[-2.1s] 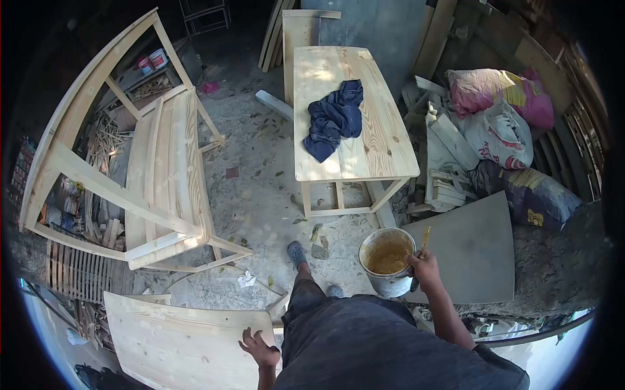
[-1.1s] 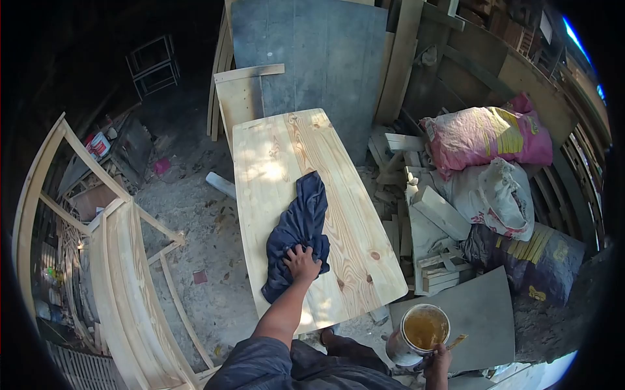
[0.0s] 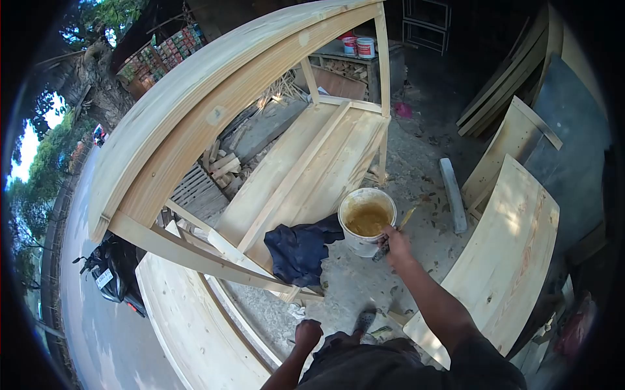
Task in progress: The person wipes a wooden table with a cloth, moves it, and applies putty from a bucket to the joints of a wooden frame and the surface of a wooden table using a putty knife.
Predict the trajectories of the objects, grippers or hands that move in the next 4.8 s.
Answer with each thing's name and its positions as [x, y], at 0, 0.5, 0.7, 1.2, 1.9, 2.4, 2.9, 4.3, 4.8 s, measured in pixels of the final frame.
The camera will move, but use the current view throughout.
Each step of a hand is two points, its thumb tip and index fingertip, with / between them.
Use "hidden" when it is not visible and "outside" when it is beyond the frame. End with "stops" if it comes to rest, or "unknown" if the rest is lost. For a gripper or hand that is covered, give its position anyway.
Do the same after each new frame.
white putty bucket with red label: [367, 220] [326, 200] [311, 193] [316, 197] [316, 197] [316, 197] [316, 197] [315, 195] [314, 185]
putty knife: [395, 232] [355, 211] [340, 203] [307, 186] [307, 186] [307, 186] [307, 186] [309, 185] [318, 175]
pine table with knotted top: [493, 258] [493, 258] [493, 258] [492, 276] [482, 283] [470, 302] [498, 280] [510, 265] [514, 281]

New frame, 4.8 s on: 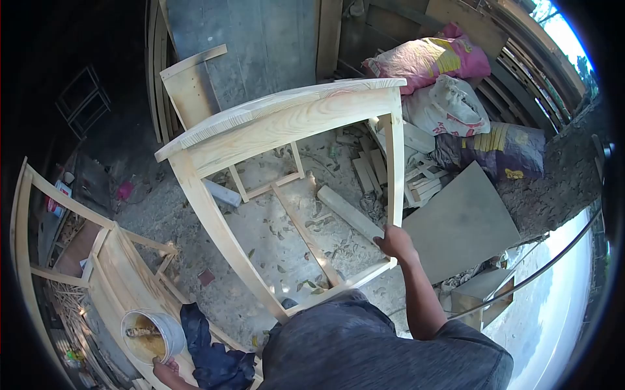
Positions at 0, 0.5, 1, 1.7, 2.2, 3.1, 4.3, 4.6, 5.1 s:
white putty bucket with red label: [152, 337] [272, 297] [307, 277] [304, 271] [291, 252] [295, 258] stops
putty knife: [143, 332] [274, 277] [305, 265] [302, 269] [195, 189] [180, 184] [182, 180] [219, 188] [218, 178]
pine table with knotted top: [293, 161] [280, 163] [280, 163] [280, 163] [282, 158] [273, 163] [277, 164] [272, 164] [277, 162]
left hand: [153, 355]/[161, 355] [223, 302]/[211, 288] [282, 252]/[273, 247] [271, 257]/[266, 253] [257, 245]/[254, 245] [255, 245]/[253, 245] [259, 244]/[254, 248] [258, 244]/[253, 242] [259, 243]/[255, 235]
right hand: [376, 239]/[385, 229] [332, 274]/[317, 248] [320, 277]/[322, 273] [329, 272]/[309, 259] [221, 221]/[193, 188] [184, 224]/[183, 204] [183, 212]/[184, 194] [217, 214]/[218, 189] [230, 207]/[225, 182]

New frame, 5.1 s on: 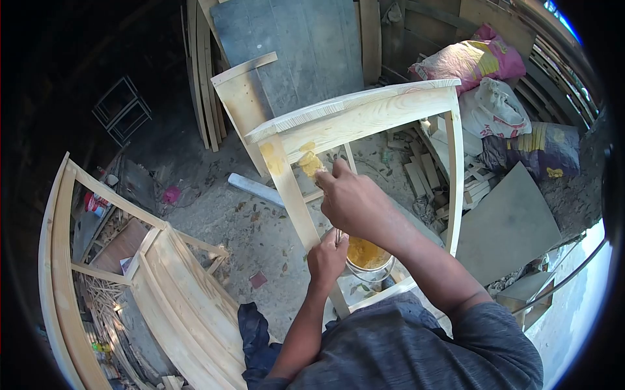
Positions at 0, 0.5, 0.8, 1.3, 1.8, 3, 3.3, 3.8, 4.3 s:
white putty bucket with red label: [368, 253] [370, 245] [370, 240] [369, 235] [366, 233] stops
putty knife: [316, 171] [341, 143] [352, 139] [476, 123] [469, 119] [473, 105] [467, 95] [469, 133] [470, 136]
pine table with knotted top: [359, 161] [366, 155] [372, 153] [392, 145] [388, 139] stops
right hand: [336, 197]/[328, 174] [355, 180]/[350, 160] [369, 167]/[364, 155] [483, 130]/[479, 122] [469, 127]/[469, 121] [479, 121]/[475, 117] [475, 106]/[470, 102] [472, 139]/[469, 134] [473, 142]/[470, 140]

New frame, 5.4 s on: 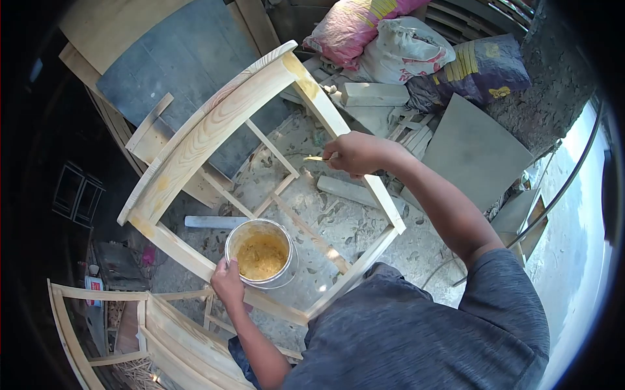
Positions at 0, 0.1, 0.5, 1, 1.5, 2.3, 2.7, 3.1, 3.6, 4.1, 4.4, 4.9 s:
putty knife: [322, 158] [311, 198] [332, 232] [351, 264] [365, 287] [350, 288] [353, 285] [358, 284] [361, 280] [360, 281] [349, 295] [402, 226]
pine table with knotted top: [239, 166] [228, 168] [211, 181] [219, 205] [238, 188] [245, 198] [252, 197] [254, 196] [258, 191] [256, 185] [250, 180] [235, 157]
left hand: [234, 260]/[232, 257] [231, 257]/[229, 254] [228, 254]/[224, 245] stops
right hand: [335, 168]/[335, 166] [320, 200]/[318, 198] [259, 254]/[262, 252] [257, 251]/[258, 247] [364, 297]/[366, 288] [348, 298]/[351, 288] [349, 299]/[354, 290] [353, 300]/[355, 292] [362, 290]/[363, 281] [357, 294]/[360, 283] [352, 301]/[352, 291] [391, 232]/[396, 226]

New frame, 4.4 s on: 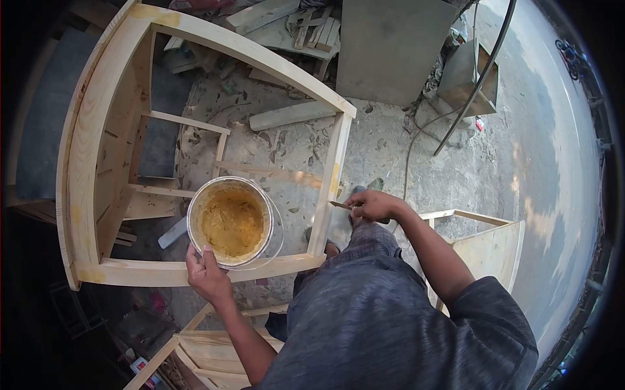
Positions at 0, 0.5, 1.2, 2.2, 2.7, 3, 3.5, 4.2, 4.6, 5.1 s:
white putty bucket with red label: [231, 222] [229, 222] [226, 172] [200, 67] [206, 65] [204, 66] [207, 66] [208, 65] [187, 90] [165, 116]
putty knife: [348, 207] [362, 102] [270, 11] outside outside outside outside outside [255, 5] [306, 50]
pine table with knotted top: [171, 151] [145, 140] [142, 96] [180, 48] [183, 49] [183, 50] [183, 49] [182, 49] [185, 68] [179, 90]
left hand: [206, 246]/[197, 240] [203, 247]/[193, 240] [175, 193]/[168, 189] [139, 74]/[135, 69] [150, 73]/[144, 68] [150, 74]/[143, 68] [152, 74]/[146, 67] [150, 74]/[145, 67] [130, 91]/[124, 84] [110, 104]/[103, 106]
right hand: [354, 212]/[348, 201] [355, 113]/[355, 107] [272, 12]/[263, 19] outside outside outside outside outside outside/[252, 10] [318, 46]/[305, 51]

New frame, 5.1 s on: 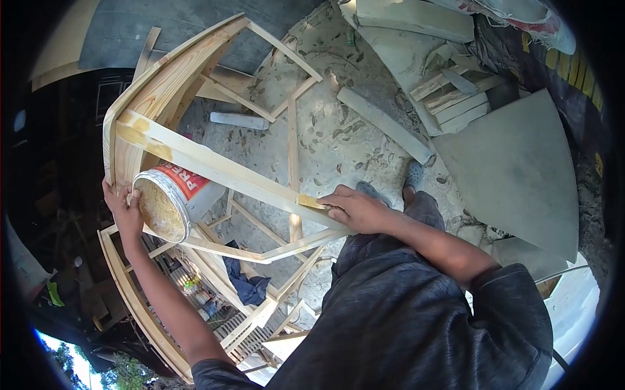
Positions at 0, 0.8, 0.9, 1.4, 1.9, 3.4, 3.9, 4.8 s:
white putty bucket with red label: [176, 200] [173, 196] [172, 196] [169, 191] [167, 190] [165, 184] [159, 181] [156, 183]
putty knife: [318, 204] [316, 210] [317, 203] [317, 195] [327, 194] [299, 191] [359, 225] [362, 229]
left hand: [135, 191]/[131, 187] [131, 186]/[127, 183] [130, 185]/[126, 182] [128, 182]/[124, 179] [127, 180]/[123, 176] [124, 176]/[119, 172] [119, 173]/[100, 162] [117, 169]/[95, 162]
right hand: [331, 214]/[320, 201] [327, 217]/[315, 206] [331, 214]/[320, 202] [326, 193]/[315, 190] [334, 195]/[324, 181] [328, 198]/[309, 193] [370, 238]/[362, 228] [373, 235]/[364, 229]

